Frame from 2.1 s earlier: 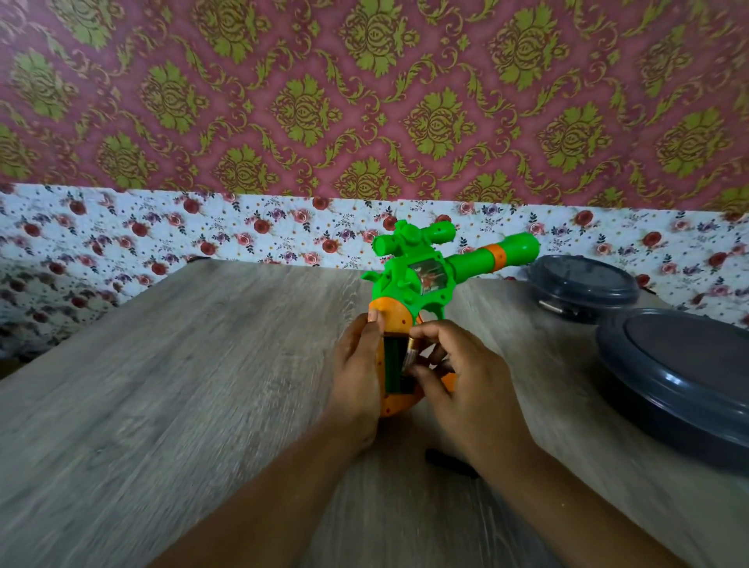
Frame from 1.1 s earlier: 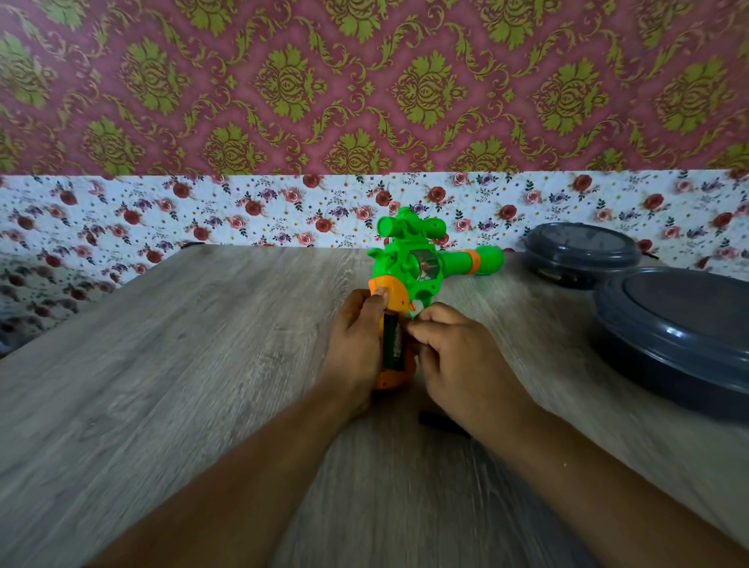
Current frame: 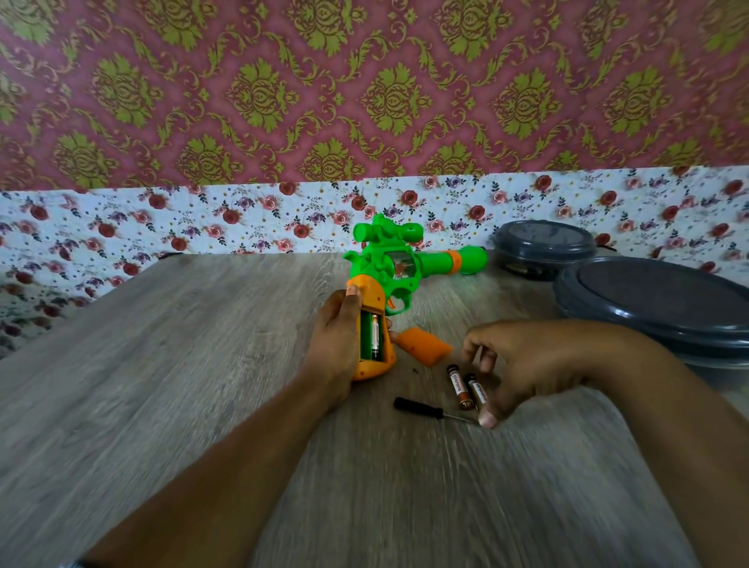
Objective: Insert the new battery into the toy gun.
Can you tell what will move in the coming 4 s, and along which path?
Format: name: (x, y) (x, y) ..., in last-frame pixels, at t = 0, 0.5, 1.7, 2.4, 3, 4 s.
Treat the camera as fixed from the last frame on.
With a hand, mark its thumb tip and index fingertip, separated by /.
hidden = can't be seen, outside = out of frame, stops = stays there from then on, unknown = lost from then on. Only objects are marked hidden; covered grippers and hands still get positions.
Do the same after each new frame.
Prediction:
AA battery: (376, 335) (377, 335) (370, 322) (374, 320) hidden (388, 335)
AA battery: (477, 392) (453, 337) (364, 343) (365, 330) hidden (382, 334)
left hand: (356, 284)/(374, 292) (358, 283)/(376, 295) (352, 283)/(372, 300) (342, 273)/(380, 290) (341, 268)/(386, 292) (370, 311)/(380, 308)
right hand: (477, 429)/(455, 368) (448, 362)/(439, 321) (375, 358)/(373, 347) (378, 355)/(362, 345) (390, 349)/(383, 342) (439, 342)/(456, 339)

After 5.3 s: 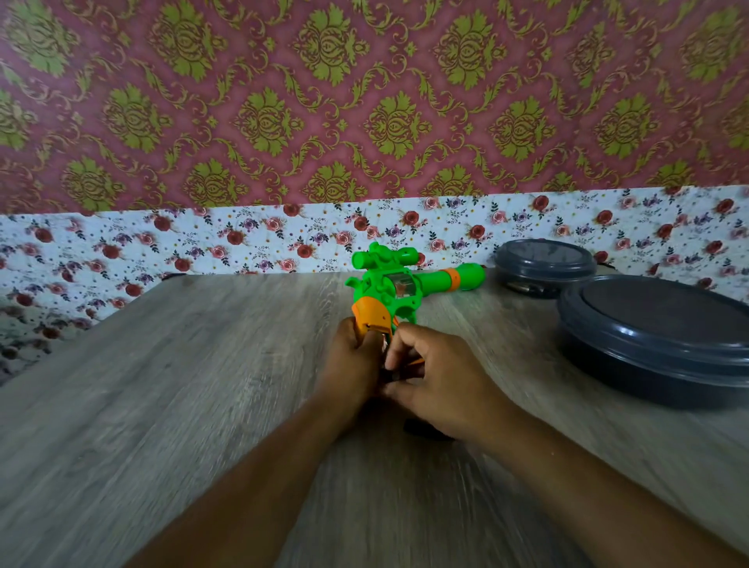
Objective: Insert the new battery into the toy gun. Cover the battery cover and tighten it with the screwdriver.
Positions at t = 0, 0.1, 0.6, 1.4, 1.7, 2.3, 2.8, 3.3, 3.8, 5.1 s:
green and orange toy gun: (391, 295) (391, 295) (389, 295) (388, 295) (387, 296) (387, 296) (395, 293) (398, 291) (390, 289) (414, 295)
AA battery: (386, 357) (384, 356) (375, 346) (374, 354) (375, 354) (377, 353) hidden hidden hidden hidden
orange battery cover: (415, 363) (415, 363) (415, 363) (415, 363) (423, 368) (452, 375) (378, 357) (387, 355) (380, 349) (394, 375)
tiny screw: (424, 392) (424, 392) (424, 392) (424, 392) (424, 392) (424, 392) (424, 389) (425, 386) (425, 384) (394, 342)
left hand: (377, 334)/(379, 339) (378, 332)/(380, 338) (374, 323)/(394, 342) (350, 312)/(392, 322) (345, 310)/(384, 321) (345, 310)/(380, 318) (365, 306)/(402, 322) (371, 318)/(397, 320) (361, 311)/(371, 302) (396, 324)/(409, 299)
right hand: (383, 388)/(390, 370) (387, 380)/(383, 374) (394, 361)/(382, 360) (423, 346)/(389, 342) (461, 374)/(415, 339) (458, 390)/(438, 351) (395, 370)/(375, 324) (399, 351)/(377, 327) (423, 379)/(414, 370) (399, 339)/(399, 346)

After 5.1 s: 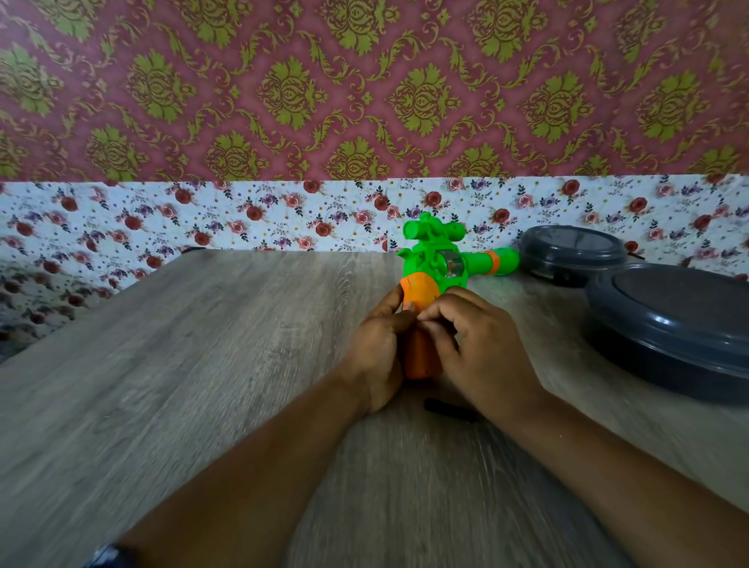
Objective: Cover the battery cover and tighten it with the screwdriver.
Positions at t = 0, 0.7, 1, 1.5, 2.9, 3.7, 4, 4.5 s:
green and orange toy gun: (439, 274) (433, 273) (430, 272) (425, 273) stops
orange battery cover: (420, 350) (413, 348) (413, 346) (409, 344) (413, 333) (411, 330) (405, 334) (405, 336)
small black screwdriver: (458, 412) (458, 412) (458, 412) (458, 412) (467, 414) (457, 300) (447, 302) (435, 306)
tiny screw: (418, 320) (413, 328) (412, 326) (407, 326) (398, 320) (398, 315) (390, 317) (390, 319)
left hand: (419, 303)/(433, 278) (415, 302)/(437, 279) (411, 298)/(432, 279) (405, 297)/(428, 281) (395, 298)/(413, 292) (392, 285)/(415, 292) (376, 277)/(419, 297) (378, 277)/(418, 295)
right hand: (423, 317)/(422, 324) (427, 333)/(407, 331) (431, 336)/(408, 330) (428, 344)/(404, 330) (453, 435)/(467, 419) (441, 294)/(442, 301) (433, 307)/(428, 299) (424, 310)/(411, 304)

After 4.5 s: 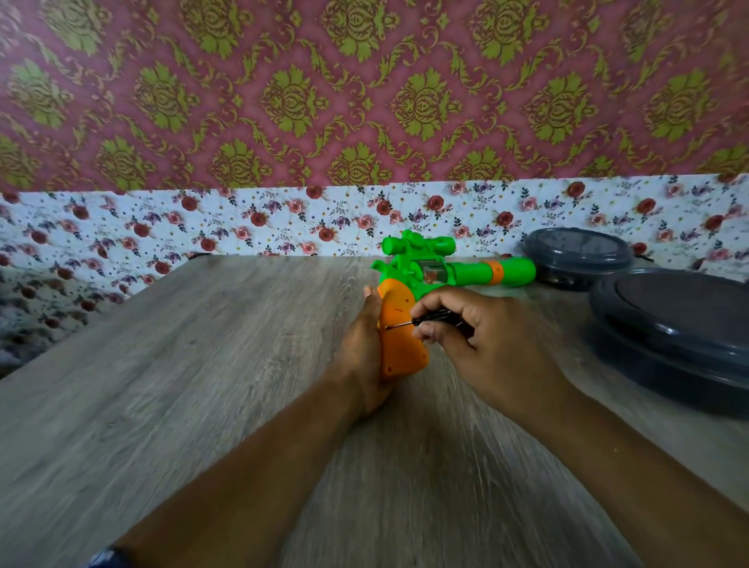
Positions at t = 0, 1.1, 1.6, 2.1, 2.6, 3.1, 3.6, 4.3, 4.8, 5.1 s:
small black screwdriver: (426, 320) (427, 321) (440, 327) (440, 328) (434, 332) (433, 337) (435, 328) (428, 333) (419, 326) (419, 337)
left hand: (376, 285)/(416, 303) (379, 284)/(420, 297) (379, 283)/(427, 297) (383, 285)/(429, 301) (383, 286)/(433, 302) (381, 285)/(430, 300) (381, 284)/(426, 297) (378, 283)/(424, 293) (377, 283)/(423, 296) (384, 286)/(434, 303)
right hand: (418, 321)/(406, 315) (422, 323)/(410, 319) (410, 318)/(428, 320) (409, 319)/(425, 314) (409, 318)/(436, 323) (412, 309)/(445, 334) (406, 313)/(442, 319) (422, 300)/(432, 321) (419, 320)/(397, 319) (398, 315)/(447, 341)

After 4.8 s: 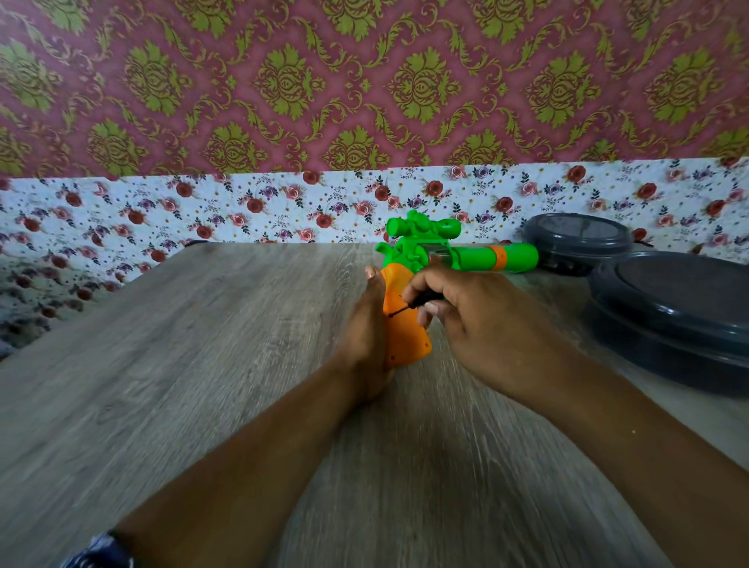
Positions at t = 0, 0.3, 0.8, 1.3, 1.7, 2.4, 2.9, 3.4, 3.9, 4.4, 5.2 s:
small black screwdriver: (419, 301) (421, 308) (428, 295) (416, 309) (426, 306) (429, 305) (417, 307) (420, 302) (412, 316) (420, 319) (422, 313)
left hand: (375, 266)/(423, 279) (383, 269)/(433, 285) (382, 268)/(434, 279) (377, 268)/(425, 293) (381, 266)/(434, 298) (385, 270)/(439, 283) (378, 265)/(422, 275) (376, 263)/(418, 280) (387, 272)/(436, 298) (371, 267)/(425, 278) (367, 266)/(424, 275)
right hand: (419, 300)/(396, 300) (397, 294)/(447, 321) (399, 290)/(427, 296) (411, 319)/(404, 306) (395, 304)/(410, 304) (402, 306)/(430, 304) (411, 302)/(419, 299) (408, 302)/(408, 274) (418, 320)/(419, 292) (410, 294)/(458, 330) (409, 312)/(432, 314)

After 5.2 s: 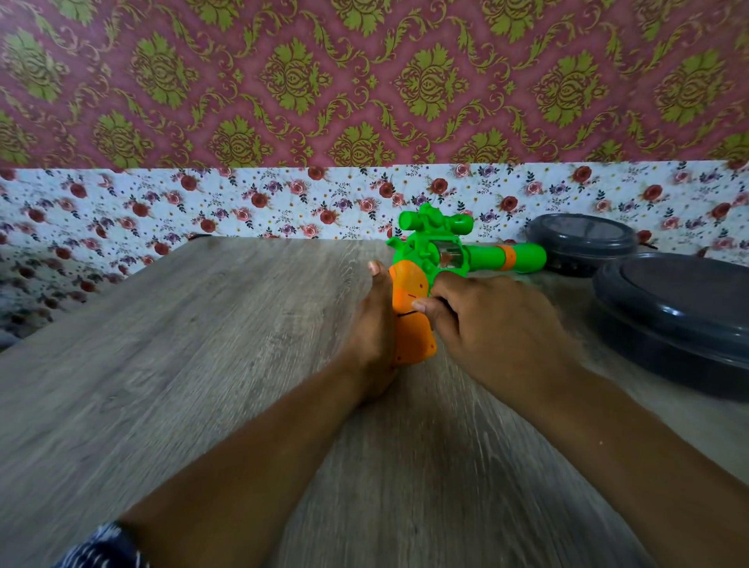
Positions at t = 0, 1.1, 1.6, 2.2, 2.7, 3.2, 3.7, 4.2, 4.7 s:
green and orange toy gun: (433, 261) (430, 260) (431, 261) (432, 265) (382, 274) (385, 288) stops
orange battery cover: (413, 331) (410, 328) (412, 329) (412, 333) (391, 321) (394, 345) (396, 353) (424, 354) hidden
small black screwdriver: (426, 309) (436, 297) (434, 301) (433, 303) (433, 318) (439, 321) (444, 324) (503, 349) (490, 356)
left hand: (371, 261)/(428, 272) (363, 260)/(418, 268) (368, 260)/(418, 269) (378, 262)/(442, 277) (386, 292)/(395, 300) (378, 305)/(366, 343) (360, 304)/(341, 312) (462, 358)/(439, 308) (447, 380)/(439, 366)
right hand: (414, 307)/(437, 310) (420, 300)/(414, 298) (412, 300)/(413, 302) (411, 300)/(420, 309) (407, 310)/(402, 294) (364, 371)/(388, 328) (420, 325)/(413, 305) (506, 361)/(474, 331) (494, 364)/(469, 335)

